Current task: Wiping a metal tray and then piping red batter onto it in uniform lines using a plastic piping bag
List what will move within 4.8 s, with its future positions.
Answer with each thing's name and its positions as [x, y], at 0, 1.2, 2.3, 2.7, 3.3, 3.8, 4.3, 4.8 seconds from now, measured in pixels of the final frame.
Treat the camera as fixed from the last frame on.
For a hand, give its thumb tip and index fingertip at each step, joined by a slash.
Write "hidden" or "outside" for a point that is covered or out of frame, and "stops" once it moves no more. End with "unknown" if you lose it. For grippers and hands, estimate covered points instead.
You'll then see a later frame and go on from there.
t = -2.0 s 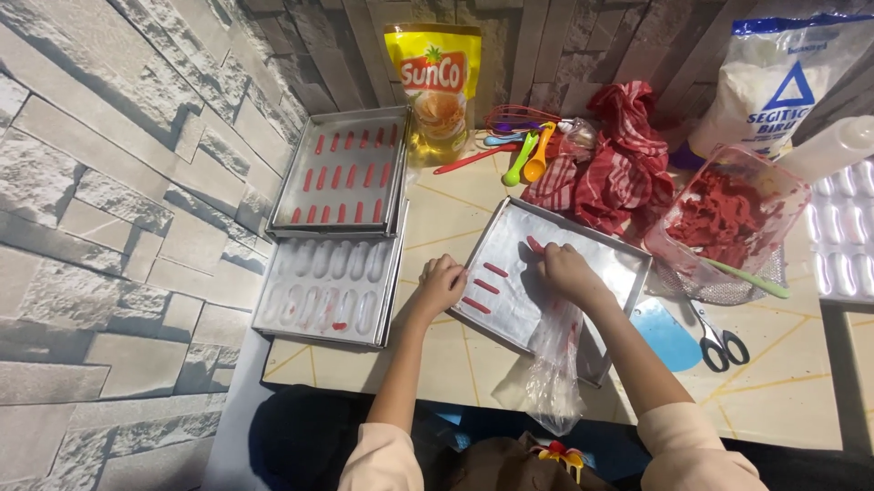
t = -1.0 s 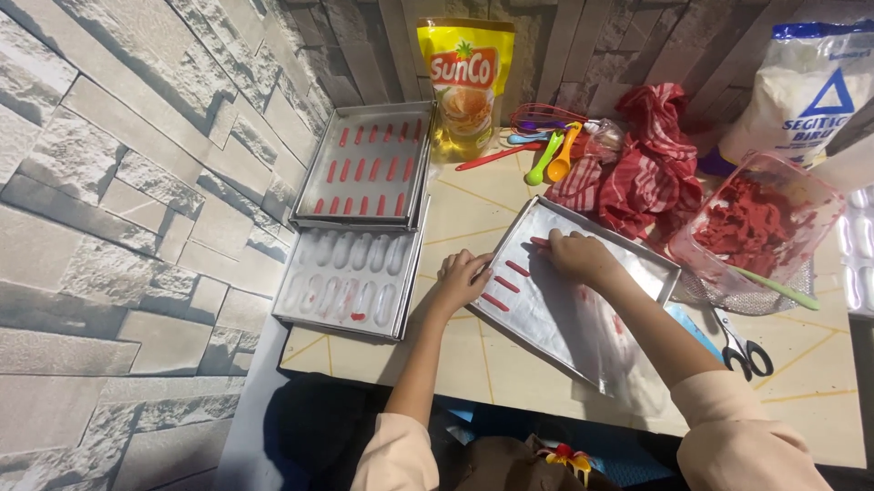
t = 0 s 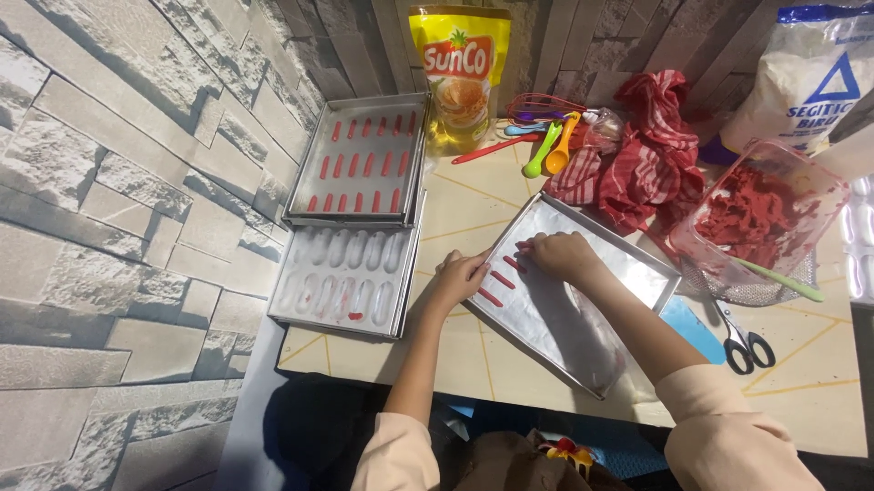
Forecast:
clear plastic piping bag with red batter: [601, 314] [617, 306] [639, 295] [642, 295] [651, 295] [654, 295] [628, 314] [612, 321]
right hand: [531, 251]/[543, 245] [526, 253]/[540, 249] [528, 254]/[538, 251] [533, 255]/[542, 253] [535, 257]/[544, 256] [536, 259]/[545, 257] [573, 253]/[581, 252] [573, 256]/[582, 255]

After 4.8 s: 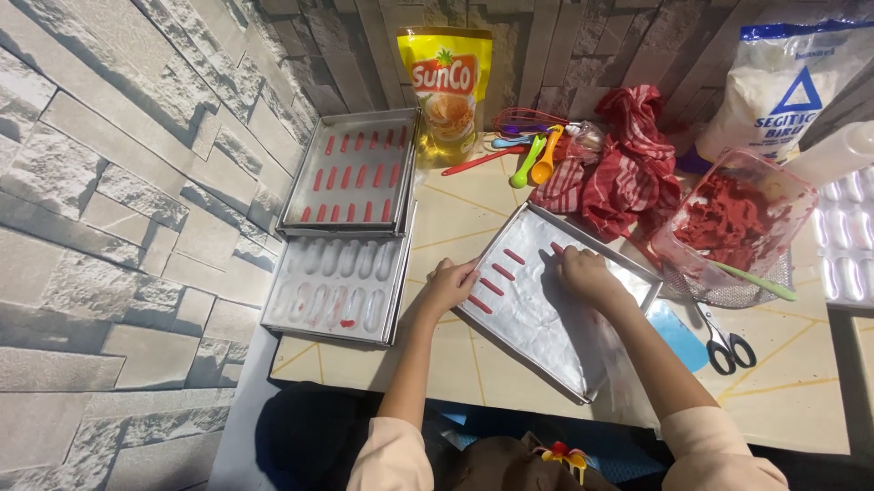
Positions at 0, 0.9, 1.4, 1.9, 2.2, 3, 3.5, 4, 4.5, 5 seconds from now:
clear plastic piping bag with red batter: [601, 327] [606, 339] [612, 342] [612, 341] [614, 338] [615, 328] [597, 311] [589, 307] stops
right hand: [561, 264]/[569, 264] [588, 278]/[594, 271] [578, 276]/[588, 278] [586, 267]/[583, 277] [582, 274]/[582, 282] [563, 256]/[579, 260] [525, 245]/[547, 246] [525, 244]/[541, 244] stops

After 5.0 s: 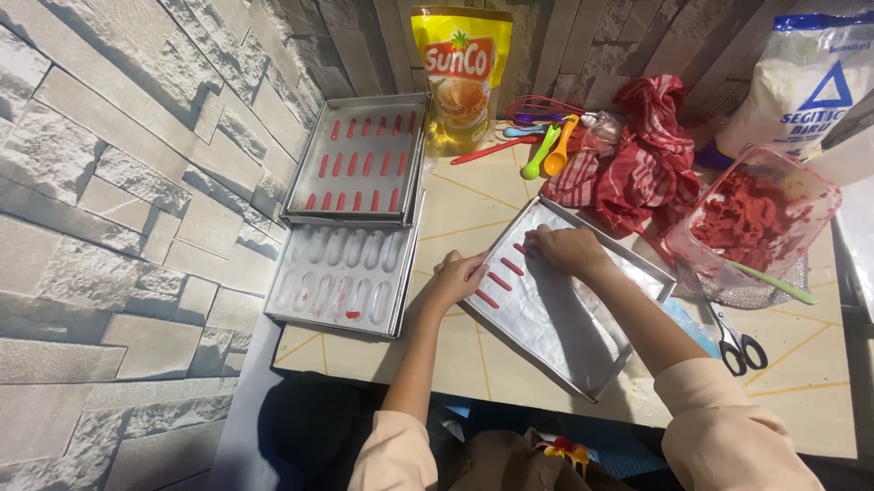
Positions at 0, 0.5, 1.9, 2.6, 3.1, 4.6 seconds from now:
clear plastic piping bag with red batter: [598, 304] [598, 304] [605, 305] [637, 289] [646, 290] [596, 320]
right hand: [534, 239]/[549, 243] [534, 242]/[550, 244] [533, 244]/[550, 247] [534, 247]/[550, 251] [544, 250]/[551, 254] [607, 263]/[608, 252]

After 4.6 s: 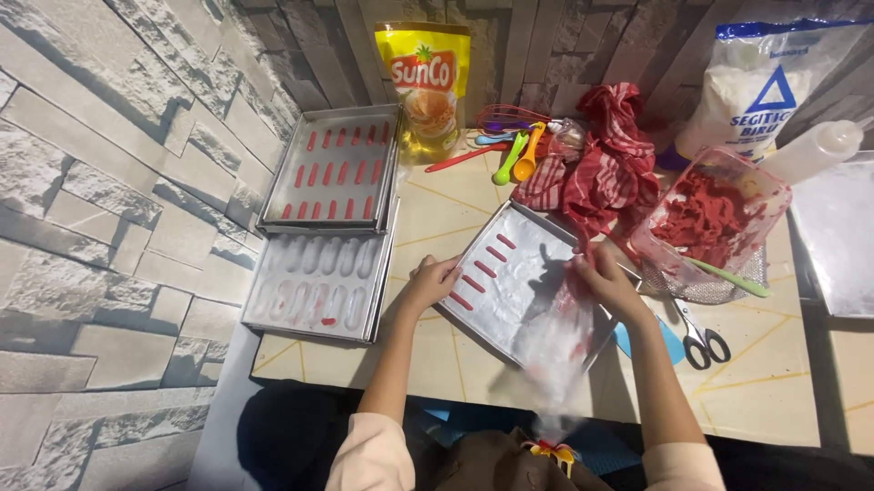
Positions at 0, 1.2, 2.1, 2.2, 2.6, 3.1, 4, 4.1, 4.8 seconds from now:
clear plastic piping bag with red batter: [565, 321] [567, 342] [540, 336] [540, 336] [538, 343] [540, 344] [534, 338] [536, 339] [573, 313]
right hand: [572, 264]/[574, 254] [583, 259]/[559, 267] [569, 266]/[548, 269] [570, 277]/[566, 273] [565, 283]/[557, 280] [560, 287]/[555, 281] [542, 275]/[547, 279] [544, 271]/[550, 277] [539, 244]/[544, 238]

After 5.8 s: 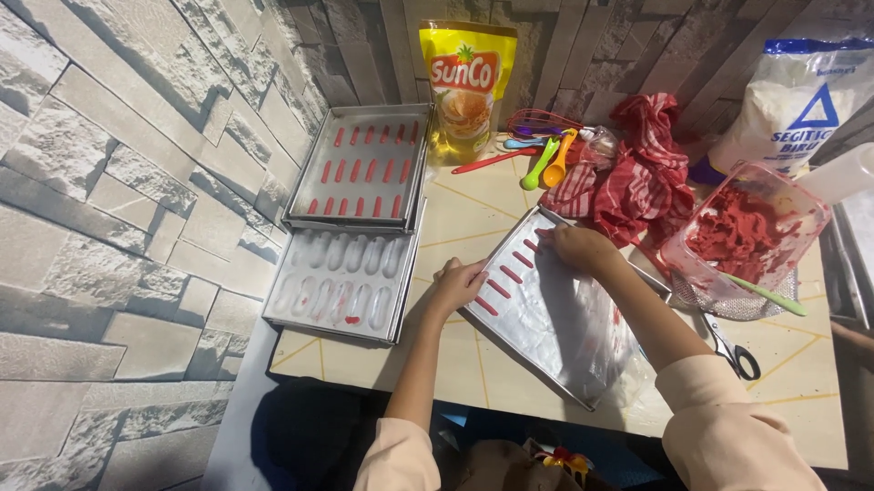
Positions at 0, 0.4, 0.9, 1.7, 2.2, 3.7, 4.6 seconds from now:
clear plastic piping bag with red batter: [602, 314] [603, 313] [608, 316] [612, 319] [619, 323] [611, 402] [589, 398]
right hand: [560, 240]/[564, 242] [561, 241]/[564, 243] [562, 242]/[567, 246] [570, 248]/[573, 255] [571, 249]/[576, 257] [544, 346]/[561, 344] [521, 343]/[535, 338]

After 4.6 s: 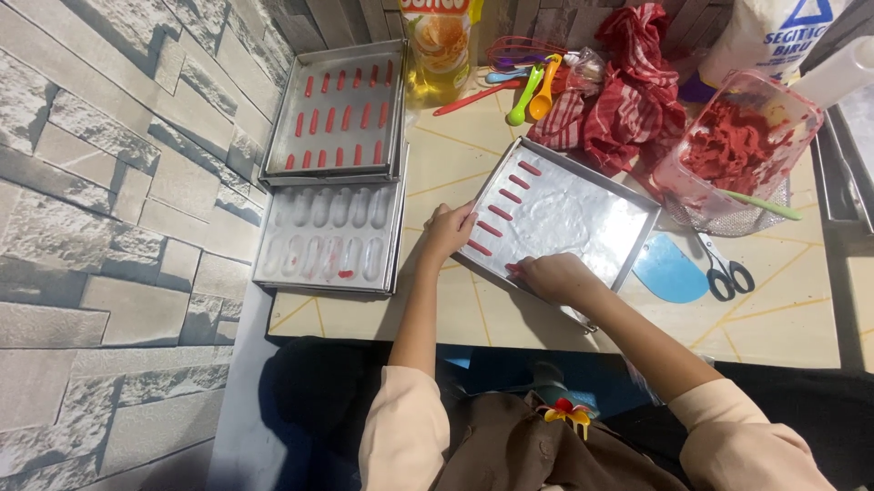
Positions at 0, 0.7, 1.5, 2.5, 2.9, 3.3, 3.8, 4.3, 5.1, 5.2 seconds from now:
clear plastic piping bag with red batter: [584, 318] [584, 316] [588, 318] [620, 306] [615, 306] [616, 307] [603, 304] stops
right hand: [515, 273]/[529, 267] [515, 275]/[529, 271] [525, 281]/[537, 279] [573, 259]/[571, 252] [558, 252]/[570, 249] [562, 253]/[571, 250] [542, 255]/[552, 249] [528, 250]/[537, 243] stops

